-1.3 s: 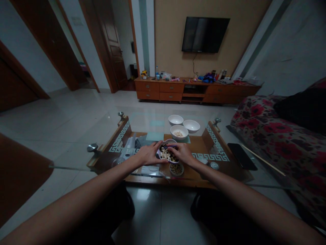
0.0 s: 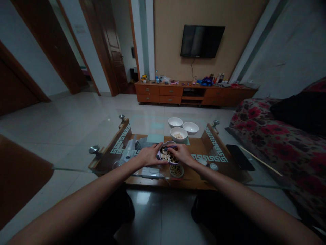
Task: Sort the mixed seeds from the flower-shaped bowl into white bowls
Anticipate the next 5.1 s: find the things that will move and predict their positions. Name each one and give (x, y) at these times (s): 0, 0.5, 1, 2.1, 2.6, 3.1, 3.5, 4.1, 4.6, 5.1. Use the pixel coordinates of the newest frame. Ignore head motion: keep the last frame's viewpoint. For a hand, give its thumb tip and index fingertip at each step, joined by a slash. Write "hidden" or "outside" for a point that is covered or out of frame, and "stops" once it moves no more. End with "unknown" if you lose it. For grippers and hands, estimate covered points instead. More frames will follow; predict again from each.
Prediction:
purple tweezers: (170, 148) (175, 139) (188, 133) (195, 142) (182, 148) (179, 149) (176, 149) (184, 136) (183, 140) (173, 151)
right hand: (169, 148)/(165, 147) (173, 140)/(170, 139) (186, 133)/(185, 132) (196, 143)/(194, 143) (181, 149)/(179, 147) (180, 150)/(178, 152) (177, 149)/(176, 150) (185, 137)/(183, 137) (185, 141)/(183, 141) (174, 151)/(173, 151)

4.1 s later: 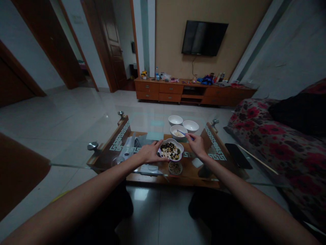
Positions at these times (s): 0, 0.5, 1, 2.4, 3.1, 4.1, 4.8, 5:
purple tweezers: (184, 134) (183, 138) (173, 149) (172, 149) (184, 136) (189, 142) (175, 150) (174, 149)
right hand: (185, 135)/(183, 135) (185, 139)/(183, 139) (174, 148)/(173, 149) (172, 153)/(172, 154) (185, 137)/(184, 138) (192, 143)/(190, 143) (175, 150)/(174, 150) (175, 150)/(174, 150)

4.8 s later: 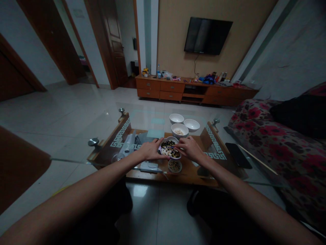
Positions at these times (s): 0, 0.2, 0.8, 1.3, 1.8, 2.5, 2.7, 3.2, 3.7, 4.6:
purple tweezers: (175, 148) (174, 147) (174, 146) (174, 146) (174, 146) (171, 147) (172, 144) (186, 133) (185, 135) (182, 141)
right hand: (176, 148)/(174, 148) (175, 148)/(174, 148) (174, 146)/(174, 147) (174, 146)/(173, 147) (175, 145)/(174, 146) (171, 146)/(170, 148) (172, 142)/(171, 144) (188, 132)/(186, 134) (187, 138)/(185, 137) (182, 144)/(180, 144)

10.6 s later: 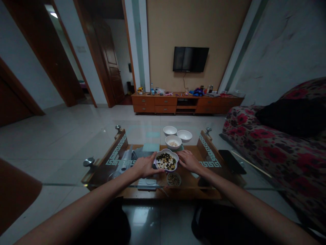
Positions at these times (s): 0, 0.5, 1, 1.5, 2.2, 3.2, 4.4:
purple tweezers: hidden hidden (179, 154) (174, 156) stops

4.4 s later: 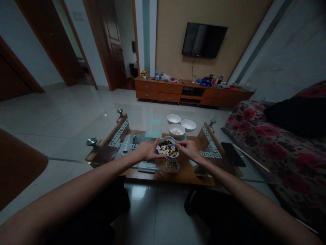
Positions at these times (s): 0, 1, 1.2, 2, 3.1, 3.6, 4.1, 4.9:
purple tweezers: (174, 145) (172, 146) (173, 146) (171, 144) (179, 139) (178, 141) (181, 136) (184, 129)
right hand: (177, 144)/(174, 145) (174, 147)/(172, 146) (174, 146)/(172, 146) (173, 143)/(171, 144) (179, 136)/(179, 138) (178, 140)/(177, 139) (178, 137)/(179, 136) (183, 130)/(184, 129)

